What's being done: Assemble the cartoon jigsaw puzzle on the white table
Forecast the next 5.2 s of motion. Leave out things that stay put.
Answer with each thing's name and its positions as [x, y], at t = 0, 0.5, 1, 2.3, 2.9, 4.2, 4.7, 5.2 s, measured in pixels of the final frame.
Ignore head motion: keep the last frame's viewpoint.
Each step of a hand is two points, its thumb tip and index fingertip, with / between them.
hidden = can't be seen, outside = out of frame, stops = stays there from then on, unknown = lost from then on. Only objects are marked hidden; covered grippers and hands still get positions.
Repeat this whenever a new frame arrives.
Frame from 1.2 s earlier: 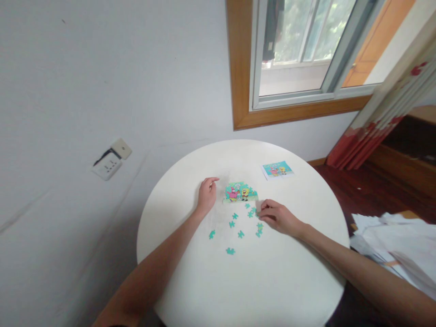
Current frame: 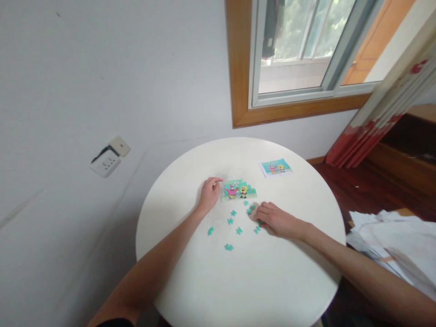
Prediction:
teal jigsaw piece: [260, 223] [258, 211] [253, 181] [237, 180] hidden hidden hidden hidden
teal jigsaw piece: [258, 210] [258, 210] [258, 210] [258, 210] [258, 210] [258, 210] [258, 209] [254, 197]
left hand: [218, 183]/[223, 182] [219, 183]/[225, 183] [221, 186]/[226, 185] [221, 188]/[228, 183] [219, 189]/[226, 182] [230, 197]/[230, 186] [229, 190]/[230, 183] [225, 187]/[228, 182]
right hand: [262, 225]/[257, 225] [259, 209]/[261, 213] [252, 181]/[254, 183] [240, 181]/[233, 181] [237, 185]/[225, 183] [253, 180]/[247, 180] [262, 214]/[258, 215] [255, 199]/[251, 201]

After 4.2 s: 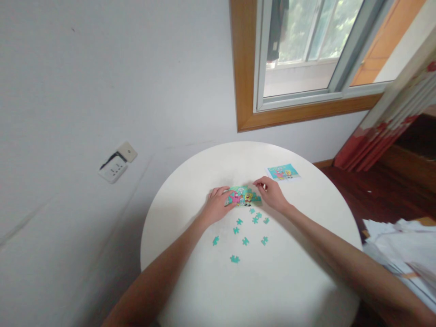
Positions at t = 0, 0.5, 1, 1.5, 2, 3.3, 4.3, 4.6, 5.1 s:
teal jigsaw piece: [266, 221] [266, 218] [261, 205] [236, 195] [219, 192] [226, 191] hidden hidden hidden
left hand: [236, 203]/[236, 192] [235, 197]/[235, 189] [231, 194]/[233, 189] [236, 199]/[236, 194] [225, 192]/[227, 188] [221, 193]/[230, 190] stops
right hand: [260, 186]/[254, 186] [270, 223]/[266, 224] [262, 207]/[258, 209] [237, 195]/[236, 196] [252, 186]/[248, 185] [260, 184]/[255, 184] [262, 218]/[259, 216] stops

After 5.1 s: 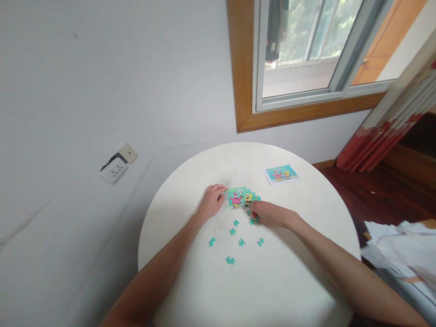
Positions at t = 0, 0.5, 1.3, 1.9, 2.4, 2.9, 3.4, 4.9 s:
teal jigsaw piece: [253, 215] [258, 185] [252, 189] [252, 190] hidden hidden hidden hidden
teal jigsaw piece: [260, 243] [260, 243] [260, 243] [260, 243] [260, 243] [251, 236] [250, 200] hidden
left hand: [222, 195]/[229, 191] [235, 202]/[240, 193] [238, 206]/[243, 196] [238, 206]/[243, 197] [238, 209]/[241, 195] [237, 208]/[239, 194] [238, 210]/[240, 196] [235, 208]/[237, 194]
right hand: [262, 220]/[256, 220] [258, 184]/[259, 185] [253, 188]/[252, 190] [258, 189]/[251, 189] [258, 193]/[251, 195] [261, 241]/[254, 242] [252, 204]/[250, 206] [257, 219]/[253, 222]

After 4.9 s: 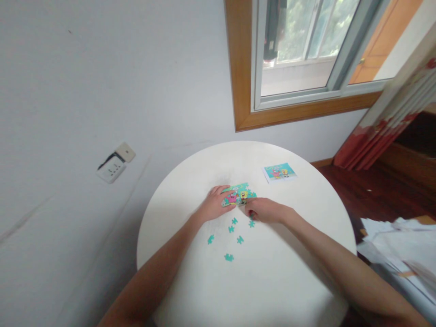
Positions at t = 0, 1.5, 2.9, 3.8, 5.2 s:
teal jigsaw piece: [248, 212] [254, 187] hidden hidden hidden
teal jigsaw piece: [234, 221] [234, 221] [235, 221] [237, 225] [235, 196]
left hand: [234, 206]/[235, 192] [237, 211]/[240, 196] [227, 195]/[232, 189] [224, 194]/[228, 188] [234, 197]/[235, 198]
right hand: [255, 217]/[251, 220] [256, 187]/[255, 189] [237, 224]/[235, 224] [243, 225]/[237, 226] [237, 197]/[238, 203]

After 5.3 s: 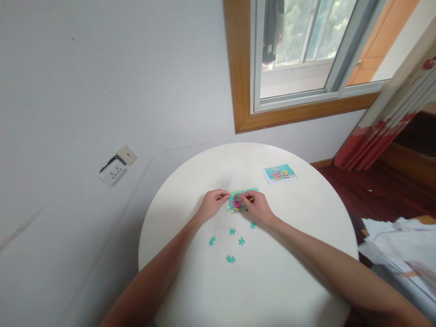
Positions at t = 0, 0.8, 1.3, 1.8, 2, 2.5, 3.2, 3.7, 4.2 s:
teal jigsaw piece: [253, 225] [253, 225] [253, 225] [252, 227] [251, 226] [258, 190] [254, 191] [257, 191] hidden
left hand: [231, 197]/[232, 197] [228, 205]/[230, 206] [228, 201]/[228, 204] [226, 197]/[227, 201] [227, 197]/[227, 201] [231, 201]/[234, 192] stops
right hand: [241, 197]/[241, 203] [243, 203]/[244, 206] [253, 212]/[249, 216] [256, 229]/[254, 228] [255, 230]/[253, 229] [259, 191]/[258, 193] [256, 193]/[254, 194] [262, 189]/[255, 191] [251, 201]/[243, 203]

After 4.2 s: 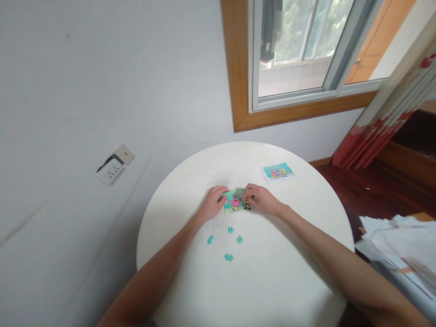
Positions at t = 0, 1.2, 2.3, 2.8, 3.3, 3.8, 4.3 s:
teal jigsaw piece: [240, 239] [239, 217] [257, 192] hidden hidden hidden hidden
teal jigsaw piece: [230, 230] [230, 230] [230, 230] [230, 230] [232, 231] [234, 231] [235, 202]
right hand: [249, 199]/[241, 202] [242, 221]/[243, 223] [258, 193]/[256, 194] [233, 233]/[226, 233] [235, 236]/[230, 234] [236, 236]/[234, 236] [236, 206]/[237, 207]

